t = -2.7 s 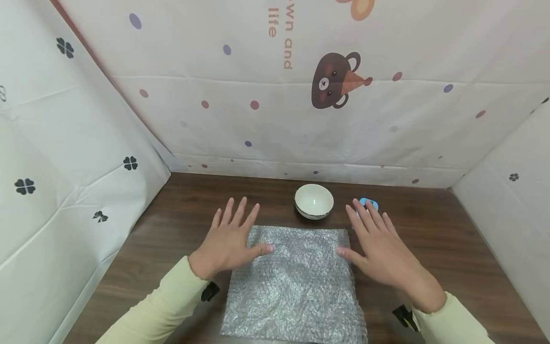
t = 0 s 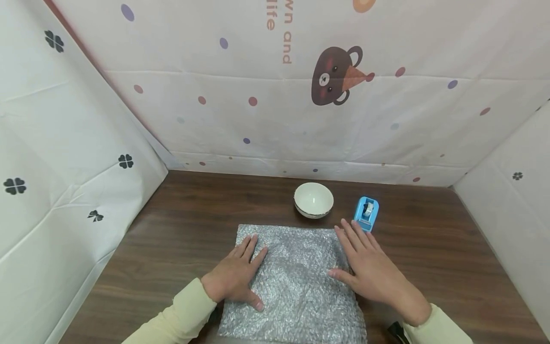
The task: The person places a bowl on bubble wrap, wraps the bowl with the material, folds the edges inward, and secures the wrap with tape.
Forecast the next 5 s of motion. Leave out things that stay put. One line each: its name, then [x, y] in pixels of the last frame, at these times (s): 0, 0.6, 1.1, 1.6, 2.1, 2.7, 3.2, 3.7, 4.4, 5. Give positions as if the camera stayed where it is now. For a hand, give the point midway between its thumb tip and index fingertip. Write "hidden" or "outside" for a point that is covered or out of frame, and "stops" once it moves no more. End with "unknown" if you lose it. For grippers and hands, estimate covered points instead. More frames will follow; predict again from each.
white ceramic bowl: [314, 201] [314, 201] [314, 201] [314, 201] [314, 201] [309, 198] [310, 199] [311, 199] [311, 205] [309, 222]
right hand: [334, 251] [332, 244] [330, 229] [321, 210] unknown

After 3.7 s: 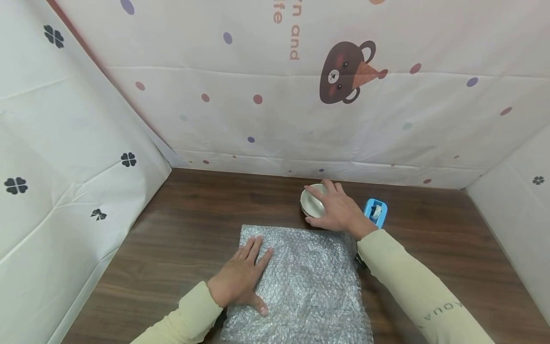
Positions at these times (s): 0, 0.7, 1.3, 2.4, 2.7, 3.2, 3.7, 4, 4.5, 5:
white ceramic bowl: [317, 202] [317, 208] [315, 227] [316, 260] [318, 266] [325, 276] [327, 277] [326, 280] stops
right hand: [308, 203] [304, 213] [300, 236] [301, 274] [304, 281] [310, 289] [312, 290] [310, 293] stops

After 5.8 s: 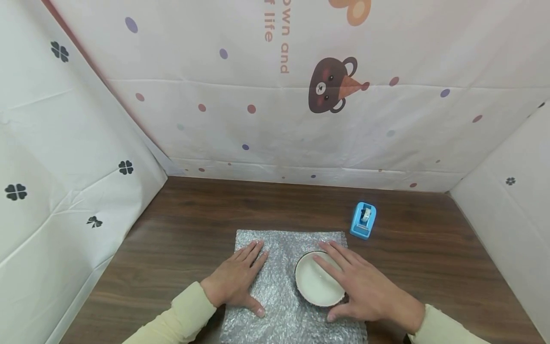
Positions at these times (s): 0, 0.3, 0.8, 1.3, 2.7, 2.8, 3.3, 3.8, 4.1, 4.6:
bubble wrap sheet: [292, 288] [292, 288] [292, 288] [292, 288] [287, 276] stops
right hand: [320, 288] [325, 288] [344, 293] [348, 334] [343, 303] [342, 301] [335, 298] [351, 293] [353, 263] [340, 244]

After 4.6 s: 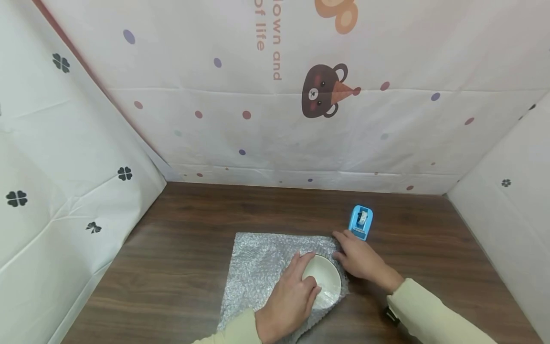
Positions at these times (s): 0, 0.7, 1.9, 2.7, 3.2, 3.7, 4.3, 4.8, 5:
white ceramic bowl: [319, 281] [317, 281] [308, 280] stops
bubble wrap sheet: [280, 281] [279, 280] [272, 278] stops
left hand: [318, 293] [316, 287] [316, 287] [320, 281] [321, 280] [319, 280] [315, 283] [312, 283] [308, 284]
right hand: [336, 247] [340, 255] [325, 277] [326, 272] [320, 282] [320, 281] [322, 277] [330, 274] [332, 276]

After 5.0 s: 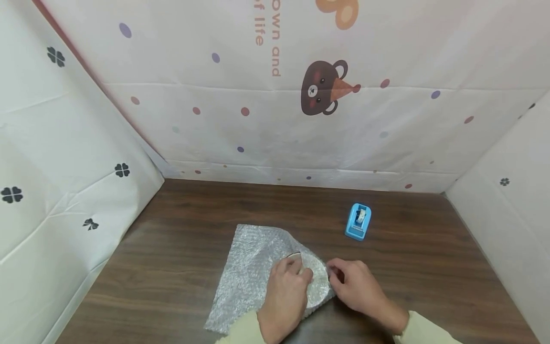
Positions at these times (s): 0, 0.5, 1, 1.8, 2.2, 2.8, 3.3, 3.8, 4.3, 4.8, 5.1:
white ceramic bowl: [306, 279] [305, 279] [304, 279] [298, 280] [298, 280] [298, 280] [300, 282] [295, 278] stops
bubble wrap sheet: [266, 276] [266, 274] [265, 276] [266, 285] [263, 283] [267, 282] [290, 273] [276, 288] [276, 289] [277, 288] [288, 282]
left hand: [307, 282] [305, 279] [302, 278] [273, 247] [239, 235] [264, 230] [309, 261] [319, 280] [321, 295] [308, 298] [286, 298]
right hand: [330, 275] [328, 277] [314, 287] [312, 298] [311, 299] [311, 299] [310, 297] [313, 300] [317, 292] [317, 301] [317, 303]

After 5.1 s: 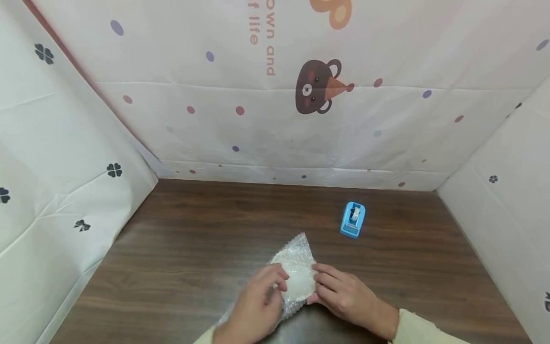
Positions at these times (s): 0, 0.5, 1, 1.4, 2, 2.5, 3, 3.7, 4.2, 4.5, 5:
bubble wrap sheet: [284, 280] [274, 289] [275, 288] [281, 285] [287, 280] [286, 277] [286, 275] [291, 271] stops
left hand: [282, 295] [233, 298] [243, 304] [255, 297] [270, 276] [285, 262] [283, 256] [282, 256] [282, 257] [280, 257] [280, 275]
right hand: [312, 300] [313, 298] [314, 297] [312, 296] [306, 293] [307, 294] [306, 295] [277, 317] [278, 304] [281, 305] [284, 303]

